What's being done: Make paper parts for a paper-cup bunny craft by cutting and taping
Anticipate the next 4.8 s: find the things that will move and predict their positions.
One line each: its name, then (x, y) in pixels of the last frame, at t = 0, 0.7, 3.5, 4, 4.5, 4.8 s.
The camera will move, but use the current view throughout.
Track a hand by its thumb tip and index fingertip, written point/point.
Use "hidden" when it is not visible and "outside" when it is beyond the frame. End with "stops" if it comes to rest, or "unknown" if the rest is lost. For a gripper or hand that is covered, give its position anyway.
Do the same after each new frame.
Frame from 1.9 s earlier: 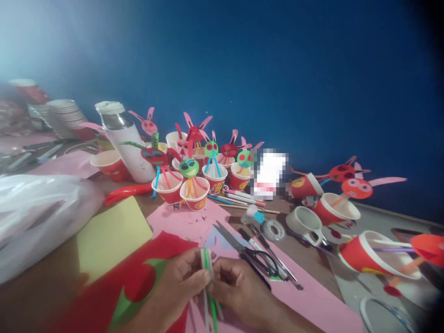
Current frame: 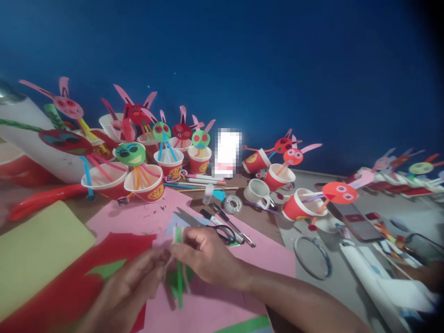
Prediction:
taped bundle of green and white straws: (179, 266) (173, 276) hidden (167, 262) (167, 274) (168, 278)
red paper cup with yellow logo: (112, 125) (112, 125) (112, 125) (104, 113) (92, 97) (82, 83)
left hand: (162, 267)/(164, 263) (167, 276)/(161, 295) unknown
right hand: (170, 249)/(190, 259) (165, 255)/(177, 269) unknown

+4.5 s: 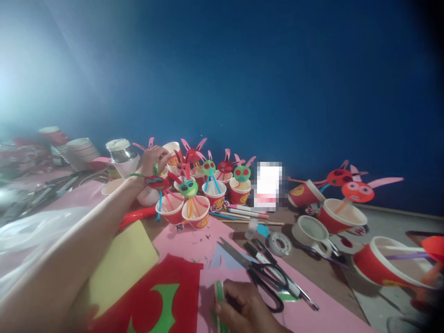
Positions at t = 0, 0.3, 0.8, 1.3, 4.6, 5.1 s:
taped bundle of green and white straws: (220, 310) (221, 315) (223, 321) (221, 332) outside (215, 296)
red paper cup with yellow logo: (171, 148) (169, 142) (117, 107) (201, 245) stops
right hand: (215, 306)/(232, 316) (218, 304)/(234, 315) (219, 300)/(215, 290) (219, 316)/(209, 290) (215, 322)/(208, 292) (215, 323)/(209, 292)

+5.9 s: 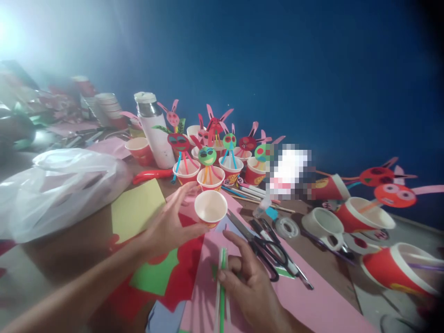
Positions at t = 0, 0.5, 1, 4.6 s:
taped bundle of green and white straws: (222, 289) (222, 284) (247, 246) (227, 220)
red paper cup with yellow logo: (210, 209) (207, 208) (192, 229) (188, 224)
black-handled scissors: (255, 241) (255, 241) (255, 241) (206, 239)
left hand: (208, 224)/(198, 184) (213, 220)/(202, 185) (200, 242)/(185, 197) (180, 194)/(192, 198)
right hand: (220, 271)/(222, 236) (222, 270)/(212, 246) (242, 225)/(234, 215) (232, 261)/(219, 261)

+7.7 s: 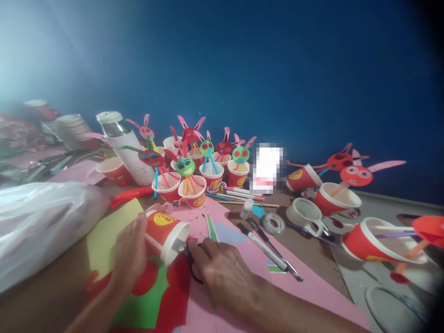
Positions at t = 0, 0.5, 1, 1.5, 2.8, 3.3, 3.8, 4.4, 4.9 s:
red paper cup with yellow logo: hidden hidden hidden (171, 234) (161, 221) (168, 229) (175, 238) (194, 261) (195, 273)
black-handled scissors: (189, 250) (184, 254) (189, 249) (196, 245) (193, 243) (202, 229) (204, 217) (201, 217) (203, 220)
right hand: (199, 268)/(189, 255) (191, 261)/(181, 266) (199, 256)/(187, 248) (201, 252)/(191, 247) (206, 254)/(195, 250) (215, 242)/(196, 225) (216, 231)/(204, 211) (212, 229)/(200, 209) (211, 239)/(206, 217)

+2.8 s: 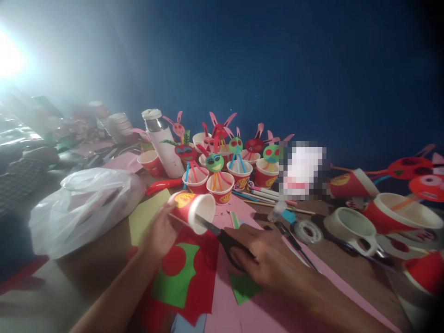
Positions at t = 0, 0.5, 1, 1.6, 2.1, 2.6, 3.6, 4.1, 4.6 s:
red paper cup with yellow logo: (192, 211) (199, 219) (207, 229) (224, 254) (226, 266) (229, 279) (205, 247) (194, 232) (198, 234)
black-handled scissors: (223, 237) (235, 225) (239, 213) (234, 212) (235, 216) (229, 225) (230, 214) (242, 213) (236, 254)
right hand: (237, 250)/(225, 244) (249, 239)/(229, 219) (251, 228)/(239, 207) (246, 226)/(234, 205) (243, 236)/(239, 213) (236, 245)/(233, 228) (243, 231)/(233, 217) (252, 227)/(243, 215) (257, 269)/(239, 256)

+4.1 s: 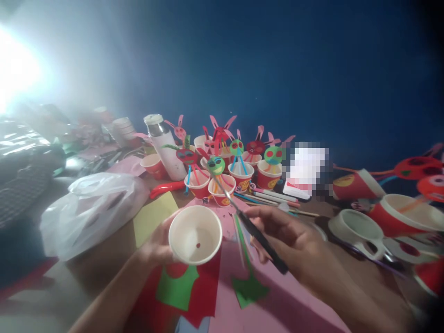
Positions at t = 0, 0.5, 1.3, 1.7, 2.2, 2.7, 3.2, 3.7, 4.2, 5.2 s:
red paper cup with yellow logo: (196, 236) (199, 238) (202, 225) (197, 222) stops
black-handled scissors: (242, 216) (237, 257) (236, 244) (229, 243) (223, 247) (222, 243) (222, 242) (224, 244) (224, 243) (228, 246)
left hand: (180, 256)/(199, 211) (179, 250)/(201, 218) (186, 228)/(195, 206) (180, 227)/(189, 205) (182, 228)/(188, 208) (191, 226)/(193, 207) stops
right hand: (252, 230)/(243, 219) (257, 273)/(239, 260) (252, 256)/(235, 248) (240, 253)/(227, 243) (235, 257)/(223, 245) (242, 264)/(226, 246) (235, 255)/(222, 244) (236, 255)/(223, 245) (244, 264)/(226, 249) (235, 254)/(222, 251)

